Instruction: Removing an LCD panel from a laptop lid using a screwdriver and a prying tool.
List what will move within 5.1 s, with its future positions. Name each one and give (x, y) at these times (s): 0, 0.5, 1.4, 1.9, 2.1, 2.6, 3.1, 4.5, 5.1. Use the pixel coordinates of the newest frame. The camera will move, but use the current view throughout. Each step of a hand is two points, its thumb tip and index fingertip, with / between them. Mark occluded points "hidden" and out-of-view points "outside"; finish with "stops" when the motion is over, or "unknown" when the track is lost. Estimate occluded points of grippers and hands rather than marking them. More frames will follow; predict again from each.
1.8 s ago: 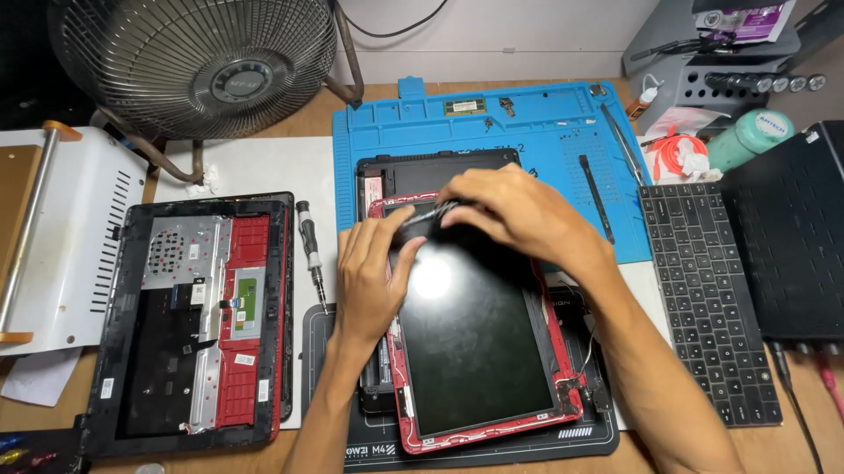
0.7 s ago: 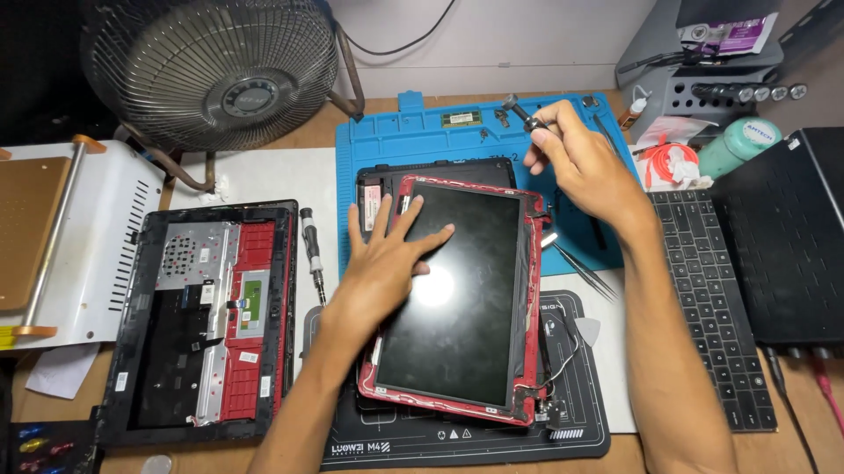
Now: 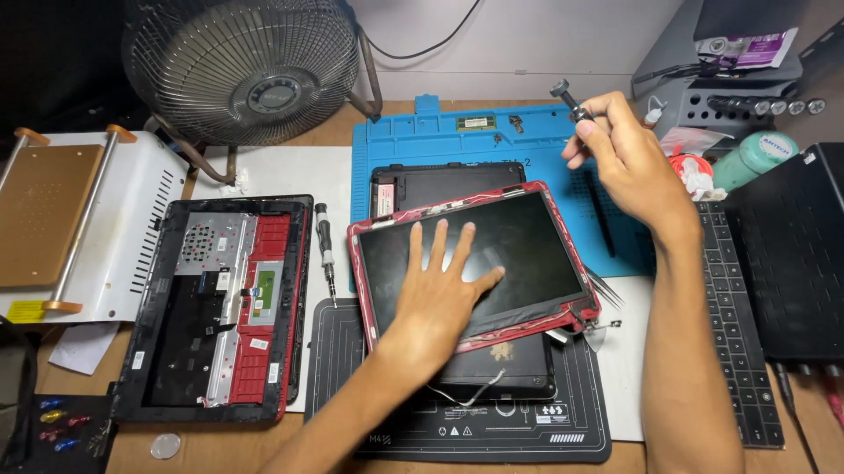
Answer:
black precision screwdriver with silver cap: (580, 115) (573, 118) (572, 152) (576, 156) (576, 158) (582, 159) (561, 169) (526, 183) (470, 231)
LCD panel: (472, 270) (478, 258) (490, 244) (489, 244) (490, 242) (491, 246) (487, 251) (463, 249) (389, 284)
red laptop lid: (475, 274) (475, 266) (487, 249) (484, 248) (485, 246) (486, 247) (484, 254) (455, 244) (455, 244)
left hand: (454, 304)/(502, 271) (464, 319)/(499, 280) (472, 300)/(455, 254) (464, 205)/(448, 180) (469, 203)/(448, 162) (472, 217)/(454, 172) (468, 222)/(451, 178) (418, 124)/(378, 85) (338, 181)/(321, 78)
right hand: (585, 124)/(582, 127) (583, 128)/(574, 123) (550, 160)/(569, 168) (547, 152)/(546, 179) (547, 156)/(538, 176) (556, 161)/(541, 170) (534, 174)/(527, 187) (472, 192)/(461, 192) (416, 243)/(402, 249)

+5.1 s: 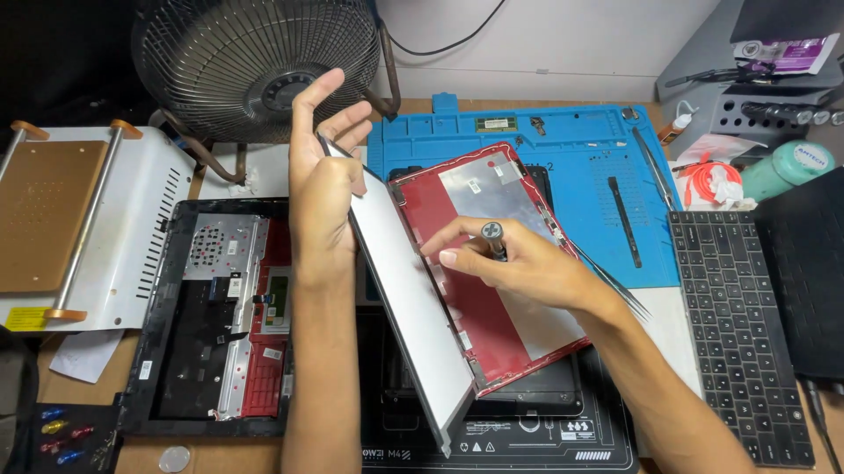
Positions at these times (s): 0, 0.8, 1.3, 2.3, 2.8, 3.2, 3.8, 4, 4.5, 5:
black precision screwdriver with silver cap: (496, 244) (467, 238) (455, 251) (452, 248) (448, 254) (445, 258) (461, 242) (461, 240) (460, 240) (466, 234)
LCD panel: (406, 296) (396, 306) (402, 305) (414, 298) (403, 305) (397, 301) (382, 307) (377, 307) (408, 305) (396, 304)
left hand: (355, 187)/(339, 76) (273, 111)/(312, 173) (284, 105)/(316, 171) (319, 119)/(375, 176) (325, 131)/(363, 183) (328, 126)/(358, 181) (319, 122)/(345, 177) (319, 124)/(342, 177) (341, 114)/(366, 176) (331, 115)/(357, 176)
right hand: (439, 255)/(421, 260) (440, 259)/(432, 246) (436, 258)/(421, 250) (439, 259)/(429, 247) (438, 268)/(426, 252) (433, 268)/(420, 250) (434, 256)/(429, 237) (437, 257)/(430, 244) stops

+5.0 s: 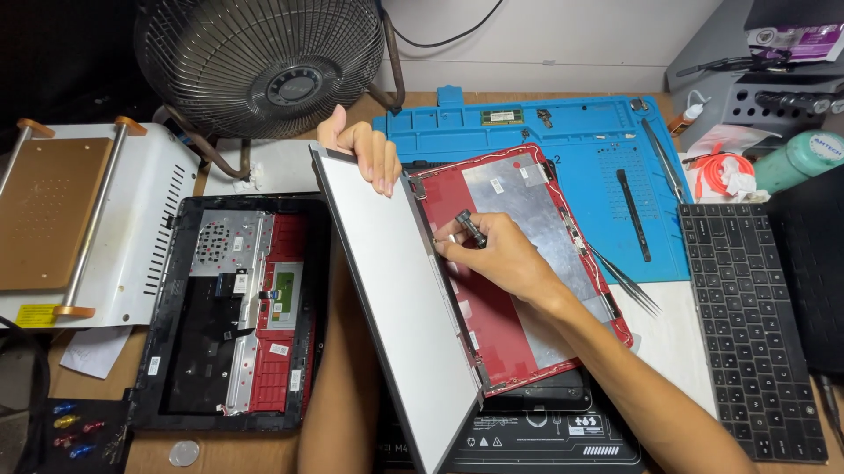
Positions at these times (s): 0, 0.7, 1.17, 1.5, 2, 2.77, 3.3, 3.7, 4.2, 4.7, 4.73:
black precision screwdriver with silver cap: (472, 229) (469, 230) (474, 228) (475, 226) (469, 229) (505, 254) (539, 236) (615, 223) (723, 199) (743, 145) (746, 142)
LCD panel: (402, 300) (413, 302) (409, 301) (410, 300) (394, 299) (402, 270) (383, 238) (499, 81) (570, 92) (539, 132) (544, 136)
left hand: (335, 110)/(362, 172) (344, 115)/(369, 173) (340, 111)/(362, 171) (340, 108)/(363, 170) (316, 113)/(339, 166) (313, 178)/(333, 186) (311, 180)/(337, 185) (310, 160)/(345, 176) (401, 103)/(455, 93) (429, 178)/(466, 186) (435, 192)/(473, 186)
right hand: (438, 252)/(439, 244) (444, 248)/(444, 241) (439, 242)/(438, 238) (440, 243)/(438, 240) (435, 242)/(434, 242) (494, 257)/(439, 249) (501, 241)/(471, 229) (566, 177)/(571, 215) (652, 146)/(681, 183) (664, 120)/(700, 155) (667, 118)/(701, 151)

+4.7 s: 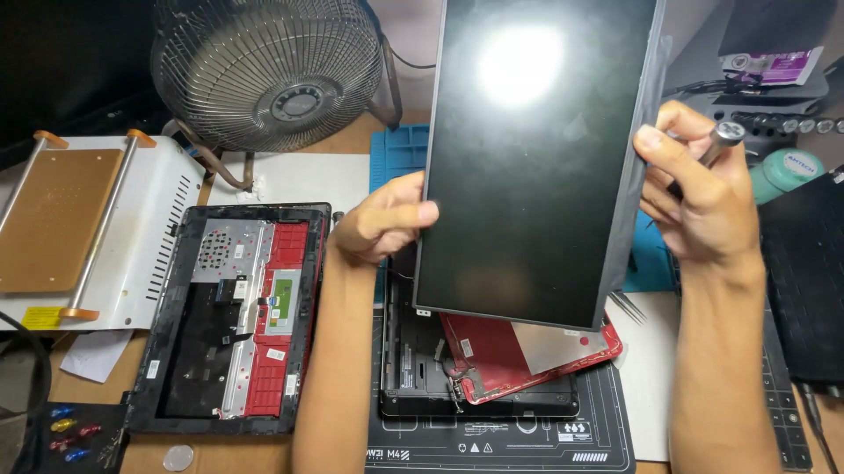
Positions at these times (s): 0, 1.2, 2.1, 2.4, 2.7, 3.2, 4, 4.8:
black precision screwdriver with silver cap: (708, 155) outside outside outside (826, 429) (591, 235) (556, 255) (470, 184)
LCD panel: (534, 151) (760, 211) outside outside stops
red laptop lid: (525, 340) (525, 340) (525, 340) (525, 340) (525, 340) (525, 340) (478, 310) (498, 328)
left hand: (428, 201)/(463, 195) (749, 197)/(781, 200) outside/(831, 265) (838, 258)/(795, 251) (727, 216)/(716, 217) (444, 147)/(450, 139) (426, 211)/(424, 194) (454, 255)/(433, 224)
right hand: (638, 134)/(670, 164) outside outside outside (783, 364)/(766, 359) (582, 246)/(560, 228) (536, 269)/(541, 258) (461, 202)/(482, 155)

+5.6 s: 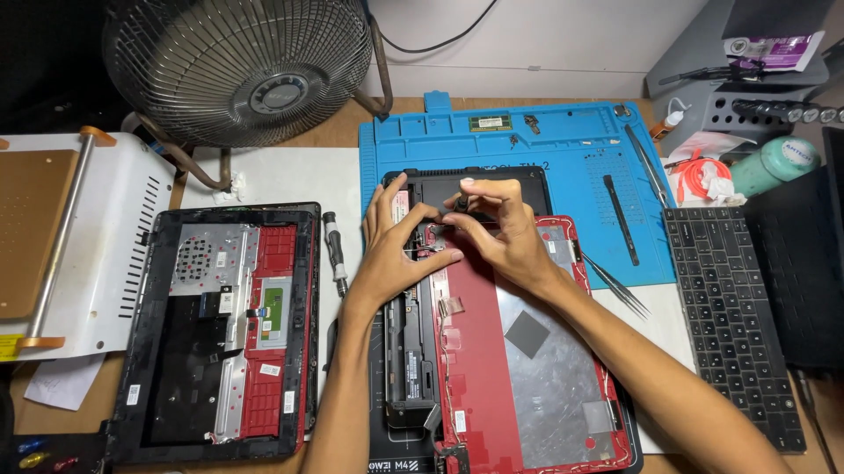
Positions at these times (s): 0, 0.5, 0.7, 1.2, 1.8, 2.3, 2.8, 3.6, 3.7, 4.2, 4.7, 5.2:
black precision screwdriver with silver cap: (462, 201) (459, 182) (466, 184) (446, 188) (451, 182) (448, 183) (445, 187) (471, 155) (466, 162) (450, 181) (449, 184) (453, 190)
red laptop lid: (520, 342) (510, 337) (511, 334) stops
left hand: (462, 260)/(441, 222) (448, 246)/(439, 208) (446, 247)/(439, 213) (444, 235)/(447, 194) (438, 235)/(438, 205) (438, 233)/(440, 204) (440, 232)/(444, 195) (459, 208)/(472, 148) (439, 204)/(448, 181) (427, 223)/(433, 215) (427, 222)/(439, 208) (432, 223)/(442, 210)
right hand: (450, 216)/(465, 181) (460, 197)/(470, 158) (458, 202)/(475, 161) (445, 204)/(450, 167) (447, 200)/(460, 153) (445, 203)/(456, 161) (440, 205)/(446, 164) (469, 176)/(488, 119) (463, 182)/(466, 148) (448, 199)/(447, 173) (447, 205)/(457, 164) (458, 191)/(470, 173)

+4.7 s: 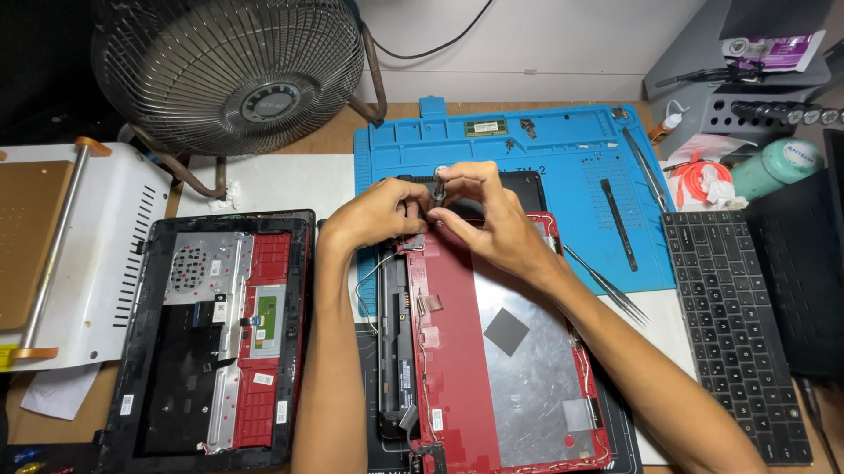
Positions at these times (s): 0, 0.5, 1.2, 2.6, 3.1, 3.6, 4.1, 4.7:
black precision screwdriver with silver cap: (439, 192) (444, 198) (443, 194) (442, 194) (450, 187) (454, 186) stops
right hand: (438, 213)/(448, 172) (448, 199)/(461, 181) (445, 191)/(454, 176) (444, 194)/(433, 183) (454, 182)/(448, 175) (457, 181)/(452, 174) (461, 178)/(458, 172) (461, 176)/(459, 170)

